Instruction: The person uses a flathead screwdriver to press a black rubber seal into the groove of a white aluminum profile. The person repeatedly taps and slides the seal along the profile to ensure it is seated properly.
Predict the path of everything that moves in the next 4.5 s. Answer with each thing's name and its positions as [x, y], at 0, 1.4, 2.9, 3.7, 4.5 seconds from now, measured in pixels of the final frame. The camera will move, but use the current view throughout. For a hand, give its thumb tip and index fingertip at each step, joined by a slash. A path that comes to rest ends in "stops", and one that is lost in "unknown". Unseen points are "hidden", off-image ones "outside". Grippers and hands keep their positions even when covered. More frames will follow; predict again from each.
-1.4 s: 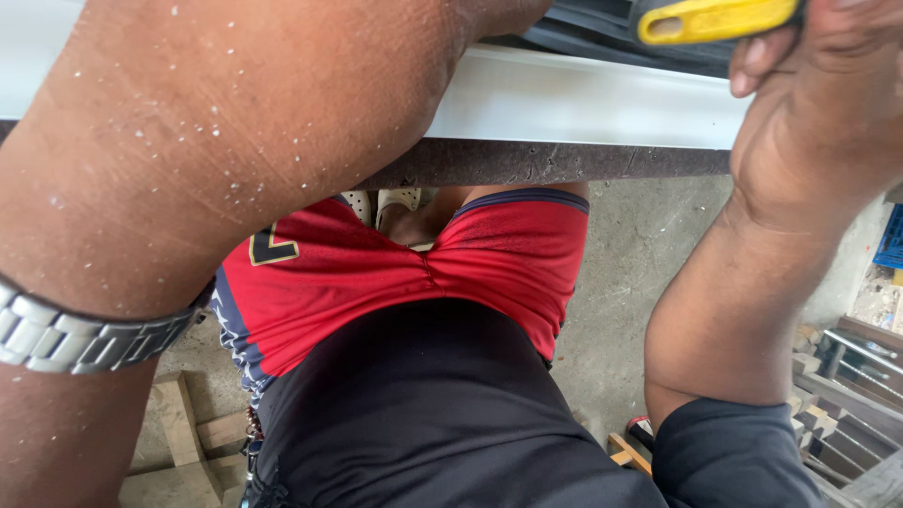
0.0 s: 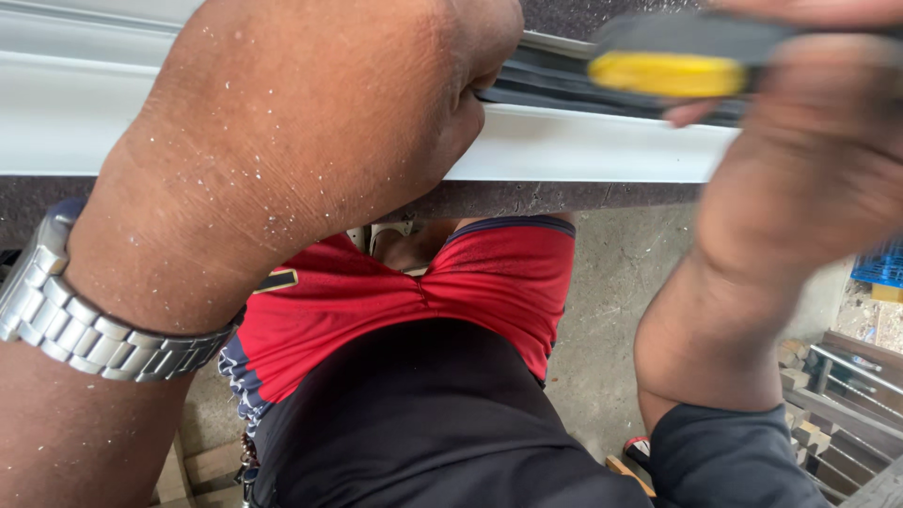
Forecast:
screwdriver with black and yellow handle: [720, 59] [757, 43] [848, 69] [756, 47] [717, 69]
black rubber seal strip: [550, 82] [539, 70] [562, 82] [502, 76] [492, 68]
left hand: [455, 88]/[461, 54] [454, 70]/[447, 47] [458, 77]/[448, 58] [438, 64]/[438, 36] [430, 64]/[474, 32]
right hand: [853, 110]/[795, 60] [710, 64]/[732, 29] [807, 49]/outside [698, 62]/[686, 40] [726, 54]/[709, 48]

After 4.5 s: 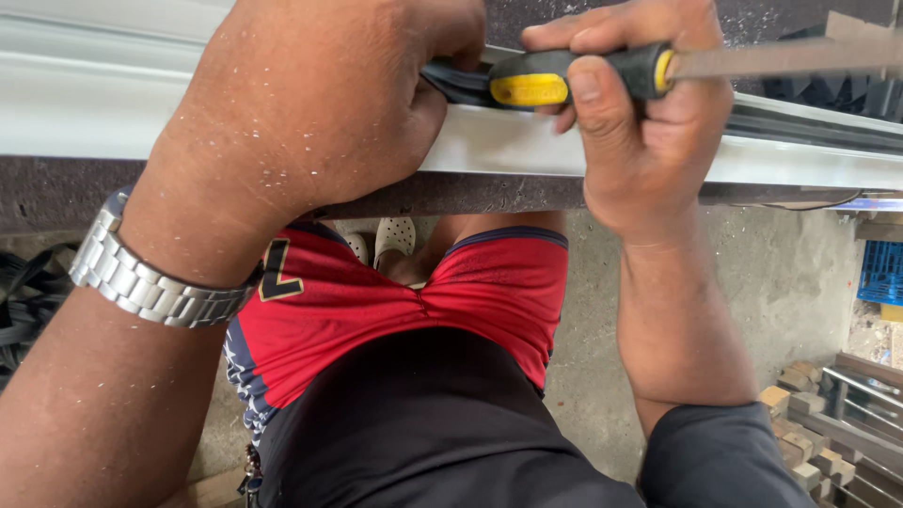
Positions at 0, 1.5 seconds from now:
screwdriver with black and yellow handle: [642, 72] [667, 55]
black rubber seal strip: [466, 85] [494, 76]
left hand: [413, 84]/[448, 56] [403, 92]/[415, 77]
right hand: [642, 59]/[638, 56] [659, 46]/[638, 51]

